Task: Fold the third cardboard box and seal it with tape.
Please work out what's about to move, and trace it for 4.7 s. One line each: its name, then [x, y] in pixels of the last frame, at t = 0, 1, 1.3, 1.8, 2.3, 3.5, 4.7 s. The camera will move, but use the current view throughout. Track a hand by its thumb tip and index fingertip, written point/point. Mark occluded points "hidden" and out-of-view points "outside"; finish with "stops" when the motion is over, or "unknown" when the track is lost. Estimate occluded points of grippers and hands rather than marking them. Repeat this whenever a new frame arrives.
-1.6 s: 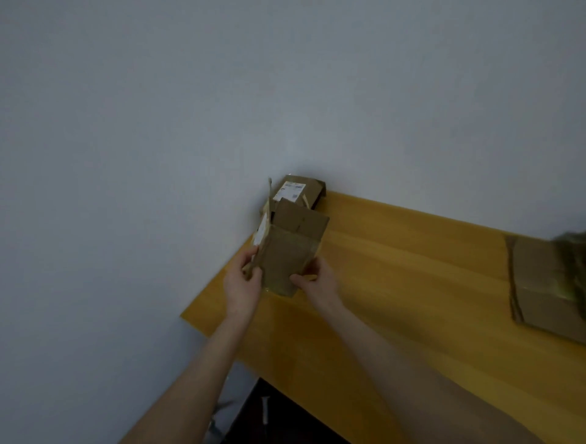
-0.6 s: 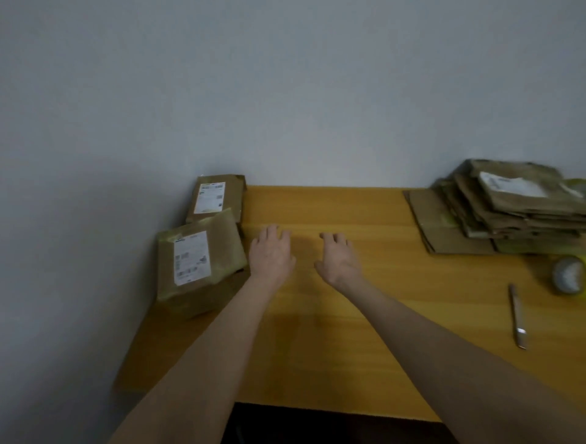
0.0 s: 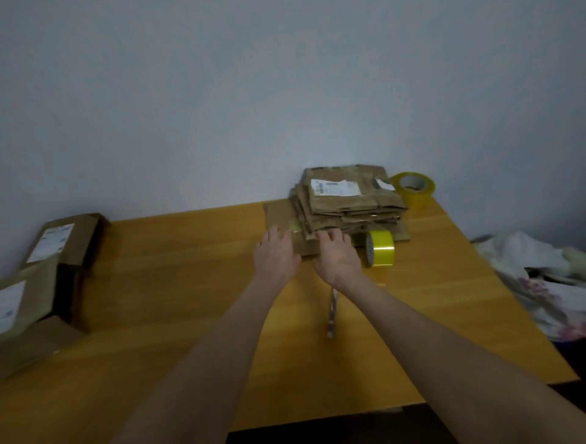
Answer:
small cardboard box with torn label and old tape: [351, 189] [351, 189] [351, 189] [351, 189] [351, 189] [349, 173] [363, 239]
thin yellow tape roll: [380, 248] [379, 247] [379, 249] [341, 241] [436, 257] [444, 255] [444, 255]
left hand: [296, 252]/[288, 230] [374, 227]/[361, 229] [370, 226]/[363, 232] [320, 221]/[317, 226] [338, 289]/[329, 283] [317, 172]/[315, 174] [349, 257]/[335, 238]
right hand: [319, 255]/[319, 231] [382, 231]/[382, 233] [374, 230]/[369, 228] [333, 225]/[331, 223] [422, 249]/[416, 249] [391, 184]/[397, 177] [401, 248]/[398, 205]

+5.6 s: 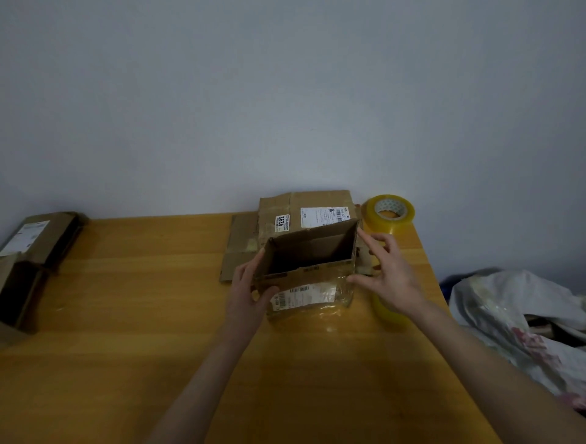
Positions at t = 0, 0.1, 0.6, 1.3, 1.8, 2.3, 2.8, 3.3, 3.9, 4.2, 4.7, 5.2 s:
small cardboard box with torn label and old tape: [309, 273] [311, 271] [309, 270] [310, 271] [311, 272] [313, 281] [310, 278] [302, 283] [302, 287] [293, 287] [292, 285] [298, 287]
left hand: [272, 287]/[264, 251] [273, 285]/[276, 261] [269, 280]/[272, 271] [282, 268]/[261, 231] [288, 265]/[279, 239] [302, 289]/[269, 247] [295, 276]/[274, 246] [265, 256]/[262, 264] [262, 263]/[261, 281] [291, 284]/[278, 258] [293, 285]/[266, 257] [296, 283]/[286, 256]
right hand: [347, 278]/[359, 226] [347, 276]/[350, 229] [341, 271]/[336, 237] [338, 263]/[338, 247] [331, 269]/[338, 237] [329, 298]/[338, 249] [323, 284]/[333, 243] [315, 296]/[325, 256] [314, 301]/[309, 267] [310, 301]/[306, 260] [317, 280]/[315, 254] [314, 279]/[315, 260]

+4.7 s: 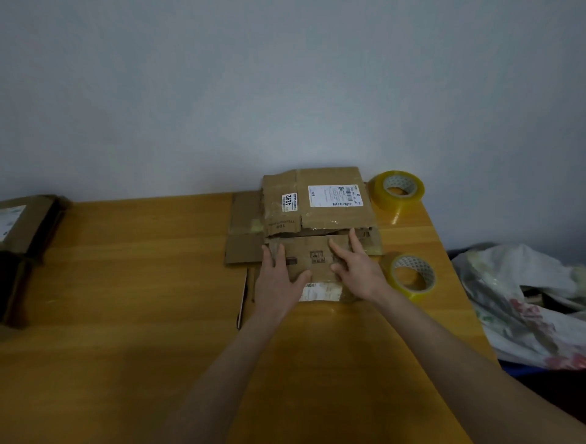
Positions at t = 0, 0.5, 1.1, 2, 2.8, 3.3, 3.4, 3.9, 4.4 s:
small cardboard box with torn label and old tape: [308, 268] [316, 270] [315, 271] [316, 279] [316, 279] [316, 279] [316, 279] [324, 277] [323, 274]
thin yellow tape roll: [411, 276] [411, 276] [383, 232] [326, 250] [318, 248] [328, 247] [326, 249] [328, 250] [369, 247]
left hand: [309, 268]/[277, 240] [313, 266]/[300, 238] [310, 275]/[297, 244] [299, 246]/[301, 256] [275, 240]/[276, 247] [248, 253]/[249, 262] [253, 256]/[253, 263] [324, 283]/[301, 241] [301, 277]/[300, 242]
right hand: [333, 262]/[330, 235] [331, 261]/[330, 241] [388, 218]/[379, 217] [314, 226]/[311, 231] [315, 263]/[317, 225] [315, 250]/[311, 219] [316, 252]/[311, 220] [322, 256]/[315, 220] [360, 246]/[343, 216]

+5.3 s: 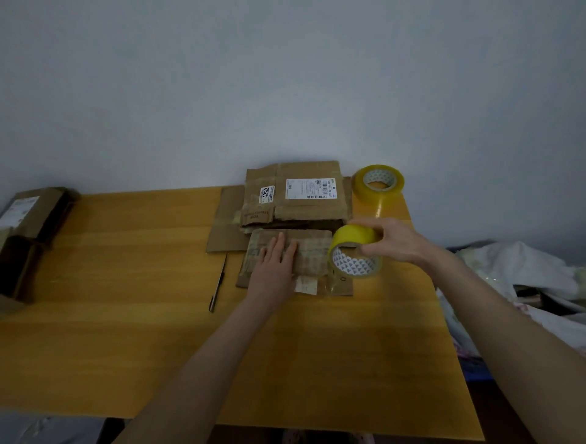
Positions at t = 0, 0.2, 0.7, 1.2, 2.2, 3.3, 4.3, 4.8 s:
small cardboard box with torn label and old tape: [291, 262] [291, 262] [268, 262] [261, 261] [258, 256] stops
thin yellow tape roll: [355, 251] [357, 254] [332, 261] [349, 278] [326, 270] [341, 278] [340, 274] [340, 283]
slim metal utility knife: [218, 284] [218, 284] [218, 284] [218, 284] [206, 276] [301, 260] [299, 263] [304, 258]
left hand: [299, 272]/[290, 233] [344, 276]/[316, 233] [306, 272]/[294, 238] [296, 271]/[301, 242] [205, 284]/[195, 283] [295, 263]/[290, 268] [289, 270]/[286, 268] [292, 267]/[293, 260]
right hand: [354, 250]/[345, 221] [361, 256]/[347, 223] [323, 243]/[324, 248] [329, 262]/[327, 253] [309, 256]/[312, 250] [321, 252]/[323, 253] [328, 256]/[330, 253] [329, 253]/[330, 258]

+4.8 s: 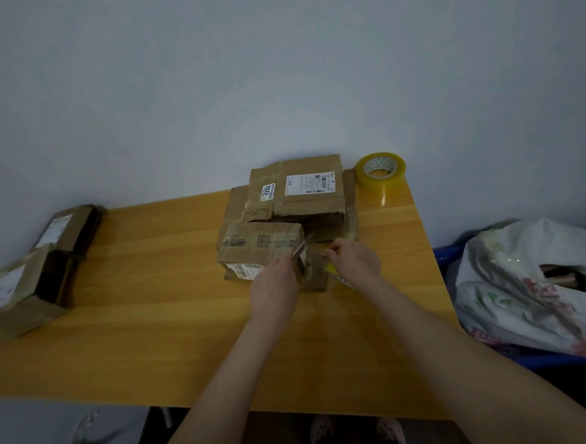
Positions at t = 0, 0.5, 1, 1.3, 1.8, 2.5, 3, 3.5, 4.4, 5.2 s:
small cardboard box with torn label and old tape: [264, 252] [264, 252] [264, 252] [264, 252] [264, 252] [264, 252] [264, 252] [264, 252] [260, 250] [226, 244]
thin yellow tape roll: [341, 272] [337, 265] [339, 269] [340, 272] [341, 278] [356, 264] [352, 257] [333, 254] [370, 255] [370, 255]
slim metal utility knife: [299, 250] [302, 252] hidden hidden hidden [320, 296] [305, 307] stops
left hand: [288, 259]/[290, 252] [289, 262]/[297, 249] [290, 260]/[296, 256] [284, 260]/[292, 259] [285, 261]/[296, 256] [307, 286]/[310, 278] [338, 232]/[336, 222] [316, 226]/[316, 230] [252, 231]/[237, 218] [199, 221]/[167, 212]
right hand: [327, 244]/[330, 249] [330, 241]/[331, 246] [331, 240]/[329, 248] [330, 241]/[328, 247] [319, 244]/[321, 253] [344, 235]/[345, 239] [343, 231]/[342, 234] [319, 228]/[325, 230] [300, 230]/[310, 210] [228, 250]/[241, 239]

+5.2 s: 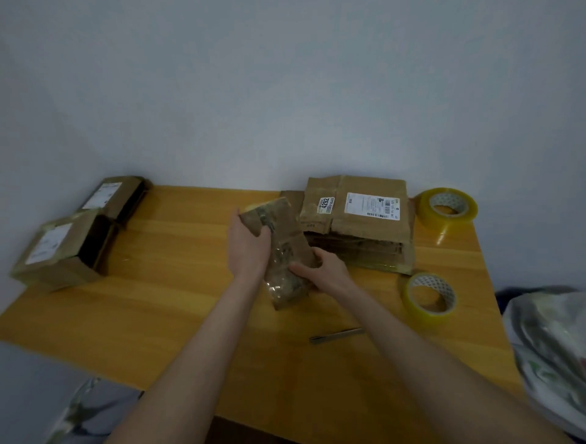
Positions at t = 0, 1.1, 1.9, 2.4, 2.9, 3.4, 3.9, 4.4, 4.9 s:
small cardboard box with torn label and old tape: [279, 251] [283, 237] [273, 235] [271, 237] [261, 242] stops
thin yellow tape roll: [429, 298] [429, 298] [425, 291] [317, 220] [303, 209] [300, 205] [293, 203] [317, 212] [300, 203]
left hand: [263, 224]/[233, 207] [265, 224]/[254, 208] [289, 238]/[284, 217] [279, 203]/[273, 183] [284, 196]/[282, 200] [271, 193]/[274, 201] [276, 202]/[277, 213] [255, 187]/[257, 192] [283, 204]/[279, 216]
right hand: [289, 260]/[299, 251] [282, 238]/[290, 242] [408, 299]/[405, 299] [320, 214]/[315, 213] [296, 198]/[297, 200] [296, 196]/[302, 203] [300, 204]/[297, 206] [321, 212]/[319, 216] [307, 207]/[306, 204]

